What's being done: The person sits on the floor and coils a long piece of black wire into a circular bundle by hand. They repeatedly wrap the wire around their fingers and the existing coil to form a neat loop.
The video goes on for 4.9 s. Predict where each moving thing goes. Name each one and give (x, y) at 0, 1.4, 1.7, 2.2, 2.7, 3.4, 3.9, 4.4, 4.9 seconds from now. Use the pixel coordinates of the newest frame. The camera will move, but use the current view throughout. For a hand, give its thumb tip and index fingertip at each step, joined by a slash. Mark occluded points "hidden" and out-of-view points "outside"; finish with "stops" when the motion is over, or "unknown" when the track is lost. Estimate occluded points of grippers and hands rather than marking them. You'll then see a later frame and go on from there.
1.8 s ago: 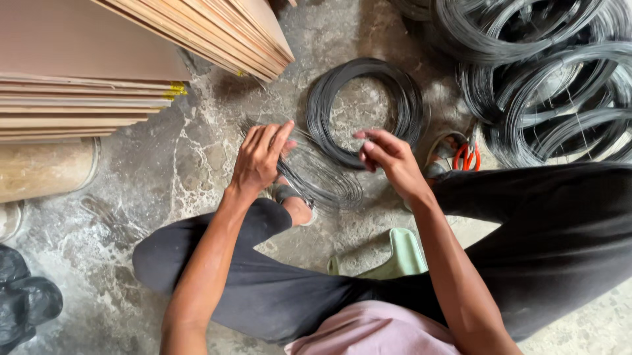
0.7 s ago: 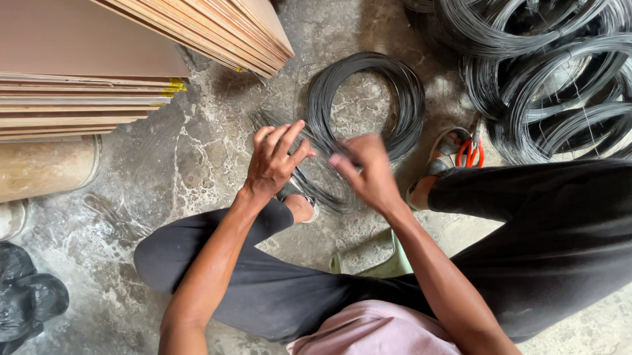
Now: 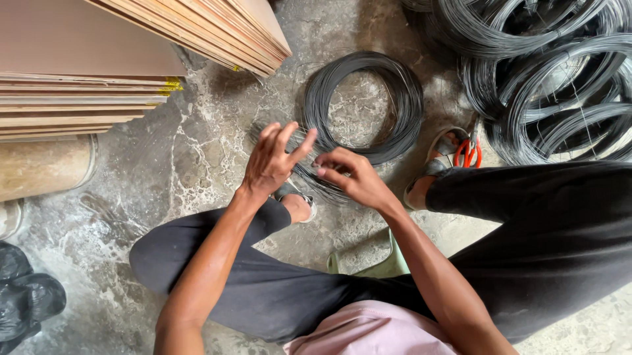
loose bundle of thin black wire loops: (306, 168) (300, 169) (307, 172) (312, 164) (309, 160) (279, 171) (309, 172) (313, 166) (313, 174)
left hand: (305, 147)/(313, 132) (308, 146)/(317, 136) (315, 154)/(315, 142) (312, 149)/(307, 141) (305, 144)/(318, 135) (269, 152)/(257, 149) (314, 166)/(307, 137) (309, 150)/(295, 143) (315, 169)/(297, 149)
right hand: (316, 173)/(316, 165) (319, 183)/(317, 181) (345, 123)/(352, 110) (331, 145)/(334, 141) (326, 161)/(319, 150) (429, 97)/(421, 104) (392, 112)/(384, 96) (328, 155)/(333, 137) (406, 97)/(398, 91)

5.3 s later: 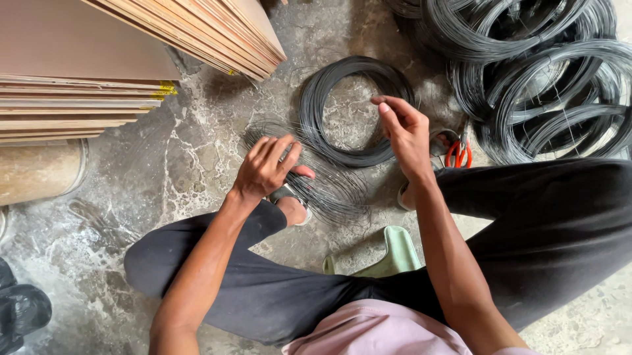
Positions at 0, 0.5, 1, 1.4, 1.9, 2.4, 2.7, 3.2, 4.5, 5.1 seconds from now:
left hand: (314, 171)/(299, 144) (302, 155)/(299, 131) (318, 167)/(296, 153) (316, 165)/(308, 135) (295, 145)/(289, 146) (284, 153)/(283, 160) (286, 155)/(281, 165) (283, 151)/(280, 162) (310, 153)/(298, 153) (303, 148)/(303, 138)
right hand: (379, 106)/(372, 98) (307, 165)/(303, 156) (391, 111)/(395, 110) (365, 114)/(358, 109) (308, 163)/(302, 159) (385, 125)/(385, 128) (437, 110)/(433, 111) (415, 97)/(411, 96) (374, 111)/(367, 111) (306, 166)/(301, 165)

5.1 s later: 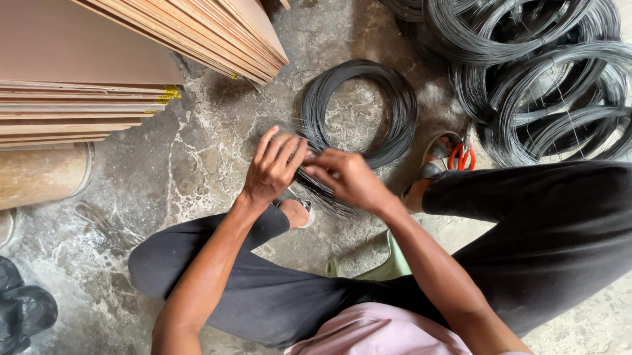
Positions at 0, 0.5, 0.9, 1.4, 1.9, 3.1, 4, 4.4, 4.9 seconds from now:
loose bundle of thin black wire loops: (306, 176) (302, 165) (313, 169) (311, 170) (312, 172) (319, 174) (317, 169) (310, 175) (305, 167)
left hand: (305, 150)/(305, 140) (308, 152)/(297, 144) (319, 160)/(307, 144) (314, 159)/(293, 159) (309, 160)/(297, 163) (314, 162)/(301, 166) (295, 159)/(304, 164) (303, 163)/(302, 167) (304, 152)/(307, 136)
right hand: (308, 169)/(303, 167) (388, 119)/(393, 119) (373, 115)/(367, 108) (383, 114)/(438, 92) (416, 99)/(407, 95) (380, 136)/(400, 131) (370, 114)/(364, 118) (383, 107)/(374, 109) (324, 162)/(313, 159)

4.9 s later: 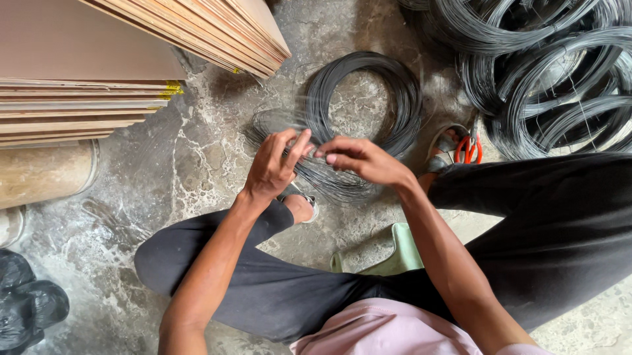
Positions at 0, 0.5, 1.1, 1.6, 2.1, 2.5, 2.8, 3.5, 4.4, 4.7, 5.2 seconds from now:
loose bundle of thin black wire loops: (308, 163) (313, 179) (311, 165) (315, 175) (328, 172) (316, 164) (314, 155) (295, 176) (287, 182) (290, 184) (294, 183)
left hand: (307, 147)/(310, 131) (319, 177)/(299, 175) (321, 153)/(324, 134) (333, 157)/(313, 153) (328, 156)/(321, 140) (326, 149)/(306, 141) (324, 136)/(304, 133) (287, 157)/(269, 143) (281, 161)/(260, 159) (283, 162)/(265, 158) (289, 161)/(270, 158)
right hand: (328, 157)/(316, 154) (378, 116)/(384, 109) (337, 159)/(333, 156) (397, 113)/(406, 113) (373, 145)/(370, 137) (339, 174)/(335, 168) (308, 186)/(314, 179) (394, 113)/(391, 128) (417, 110)/(430, 109) (389, 105)/(391, 102) (390, 108)/(390, 118)

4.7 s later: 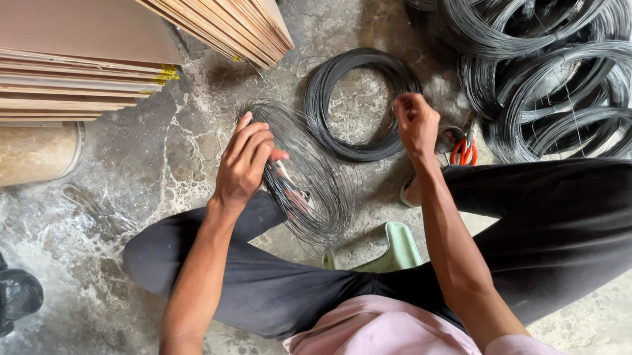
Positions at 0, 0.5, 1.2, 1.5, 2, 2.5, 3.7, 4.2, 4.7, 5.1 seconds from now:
loose bundle of thin black wire loops: (298, 174) (301, 173) (300, 158) (307, 160) (313, 158) (303, 158) (309, 158) (306, 157) (317, 162) (295, 146)
left hand: (292, 151)/(273, 146) (298, 150)/(279, 145) (309, 139)/(305, 121) (312, 142)/(298, 131) (314, 142)/(298, 134) (311, 139)/(302, 125) (308, 141)/(300, 117) (306, 138)/(297, 131) (316, 147)/(309, 140) (297, 129)/(286, 116)
right hand: (395, 102)/(397, 99) (395, 105)/(393, 116) (314, 158)/(308, 153) (380, 120)/(432, 83) (395, 98)/(388, 95) (328, 172)/(320, 169) (346, 160)/(333, 154) (391, 97)/(416, 84) (383, 100)/(370, 97) (308, 174)/(299, 162)

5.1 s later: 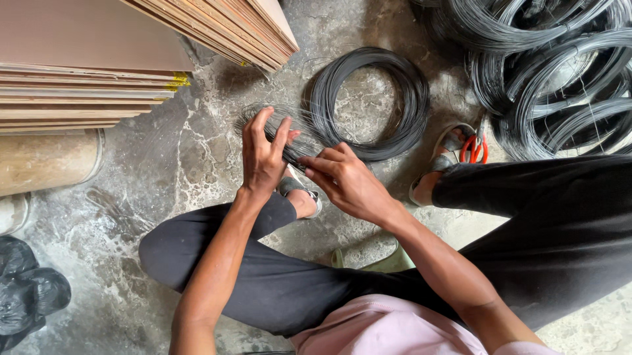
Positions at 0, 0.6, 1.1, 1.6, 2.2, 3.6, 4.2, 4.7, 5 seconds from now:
loose bundle of thin black wire loops: (294, 148) (296, 153) (298, 157) (318, 157) (306, 161) (303, 159) (295, 166) (293, 162) (293, 161)
left hand: (297, 131)/(286, 119) (286, 147)/(271, 137) (295, 148)/(279, 131) (318, 145)/(308, 120) (314, 145)/(305, 132) (298, 145)/(282, 137) (277, 144)/(263, 142) (281, 148)/(264, 134) (279, 137)/(267, 131)
right hand: (305, 174)/(298, 163) (387, 144)/(387, 169) (408, 134)/(413, 124) (370, 129)/(363, 122) (318, 172)/(310, 166) (398, 128)/(398, 157) (397, 129)/(396, 132) (401, 117)/(402, 112) (398, 126)/(400, 118)

